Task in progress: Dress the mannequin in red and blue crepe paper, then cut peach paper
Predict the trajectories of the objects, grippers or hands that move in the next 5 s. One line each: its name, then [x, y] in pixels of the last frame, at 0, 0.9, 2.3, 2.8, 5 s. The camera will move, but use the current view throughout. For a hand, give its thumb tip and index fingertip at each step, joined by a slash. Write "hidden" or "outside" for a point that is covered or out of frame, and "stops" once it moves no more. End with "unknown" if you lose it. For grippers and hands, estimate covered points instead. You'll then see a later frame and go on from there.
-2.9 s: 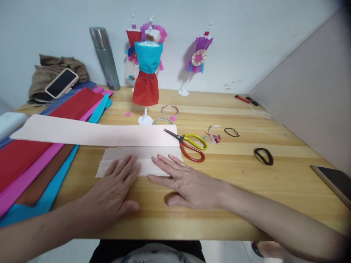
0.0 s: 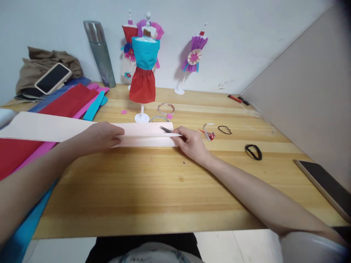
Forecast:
short folded peach paper: [144, 140] [146, 137] [141, 141] [141, 143] [142, 157]
left hand: [117, 138]/[112, 143] [111, 138]/[111, 143] [114, 141]/[117, 139] [111, 142]/[106, 141] [128, 165]/[121, 173]
right hand: [174, 137]/[171, 139] [181, 138]/[181, 140] [175, 140]/[169, 137] [175, 142]/[171, 144] [165, 170]/[166, 171]

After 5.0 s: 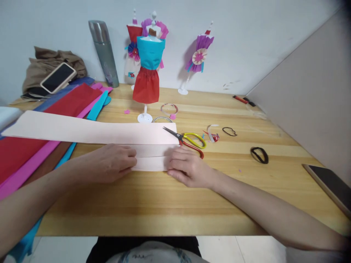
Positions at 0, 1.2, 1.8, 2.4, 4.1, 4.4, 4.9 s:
short folded peach paper: [145, 158] [146, 142] [147, 129] [147, 134] [145, 137] stops
left hand: [130, 165]/[123, 173] [124, 130]/[114, 128] [118, 118]/[121, 119] [115, 122]/[114, 114] [115, 113]/[119, 113] [123, 126]/[121, 115] [120, 125]/[115, 119]
right hand: [168, 171]/[169, 172] [180, 139]/[183, 139] [185, 131]/[183, 127] [186, 133]/[187, 130] [184, 135]/[183, 133] [185, 134]/[183, 126] [185, 133]/[183, 125]

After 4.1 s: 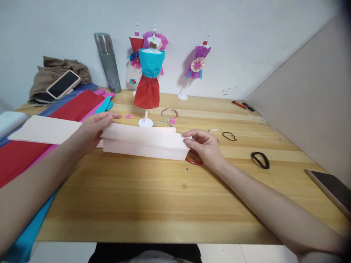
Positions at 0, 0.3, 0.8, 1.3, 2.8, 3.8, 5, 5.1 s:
short folded peach paper: [145, 142] [146, 142] [145, 140] [145, 142] [143, 145] [150, 146] [144, 161] [143, 162]
left hand: [117, 118]/[121, 118] [124, 130]/[123, 119] [122, 129]/[117, 124] [123, 127]/[121, 113] [122, 134]/[123, 135] [135, 156]/[142, 150] [106, 163]/[106, 167] [108, 161]/[107, 166]
right hand: [184, 140]/[183, 138] [184, 139]/[183, 131] [184, 137]/[183, 129] [181, 140]/[181, 132] [179, 145]/[178, 141] [179, 143]/[181, 142] [189, 152]/[180, 156] [185, 148]/[180, 152]

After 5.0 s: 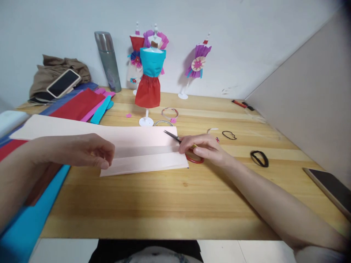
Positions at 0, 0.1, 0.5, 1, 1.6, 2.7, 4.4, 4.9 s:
short folded peach paper: [145, 160] [144, 160] [145, 160] [142, 160] [142, 160] [133, 150] [144, 134] [145, 136]
long peach paper strip: [94, 131] [94, 131] [94, 131] [94, 131] [92, 123] [100, 119] stops
red and yellow scissors: [187, 146] [187, 146] [187, 146] [187, 143] [191, 138] [212, 159] [204, 145] [189, 122]
left hand: [108, 162]/[107, 166] [109, 160]/[108, 165] [139, 191]/[151, 174] [131, 130]/[132, 128] [129, 123]/[128, 127] [149, 164]/[147, 169] [152, 131]/[147, 135] [159, 127]/[151, 132]
right hand: [189, 150]/[181, 154] [185, 147]/[181, 150] [181, 147]/[175, 147] [189, 148]/[180, 135] [192, 143]/[185, 131] [209, 158]/[206, 157] [200, 151]/[191, 145] [178, 134]/[179, 123]

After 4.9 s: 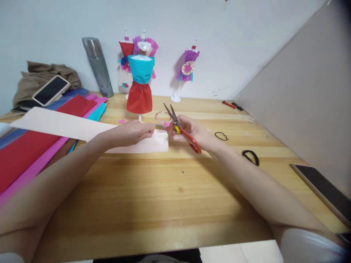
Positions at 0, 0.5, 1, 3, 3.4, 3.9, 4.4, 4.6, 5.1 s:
short folded peach paper: [137, 145] [135, 144] [135, 145] [134, 137] [134, 137] [134, 137] [133, 134] [133, 138] [135, 138]
red and yellow scissors: [180, 129] [171, 129] [173, 131] hidden [190, 140] [196, 140] [186, 126] [170, 135] [165, 148]
left hand: [152, 133]/[145, 139] [148, 140]/[146, 139] [140, 141]/[134, 140] [139, 128]/[131, 131] [137, 128]/[129, 131] [138, 128]/[130, 132] [138, 124]/[135, 130] [138, 126]/[137, 129] [125, 134]/[124, 139]
right hand: [171, 140]/[172, 129] [159, 135]/[164, 126] [161, 137]/[165, 127] unknown

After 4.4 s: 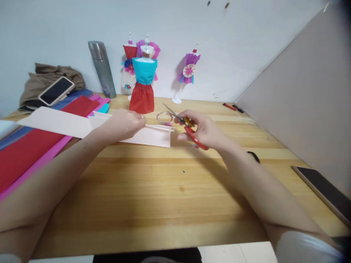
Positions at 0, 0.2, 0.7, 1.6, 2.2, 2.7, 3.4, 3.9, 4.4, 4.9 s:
short folded peach paper: [136, 132] [136, 136] [137, 138] [128, 147] [128, 155] [130, 155] [128, 153] [129, 153] [131, 156] [128, 158]
red and yellow scissors: [188, 126] [172, 134] [166, 147] [164, 166] [165, 172] [166, 171] [166, 170] [165, 170] [192, 136] [201, 154]
left hand: [140, 123]/[137, 129] [140, 125]/[139, 129] [128, 133]/[126, 138] [109, 162]/[123, 161] [99, 147]/[94, 154] [100, 150]/[93, 153] [107, 150]/[111, 149] [130, 153]/[132, 152] [130, 160]/[130, 158] [125, 164]/[124, 161]
right hand: [175, 136]/[175, 124] [166, 136]/[163, 132] [165, 144]/[159, 144] [162, 159]/[157, 163] [163, 169]/[158, 170] [166, 170]/[159, 170] [166, 169]/[159, 171] [165, 169]/[159, 171] [190, 137]/[180, 146] [197, 153]/[198, 168]

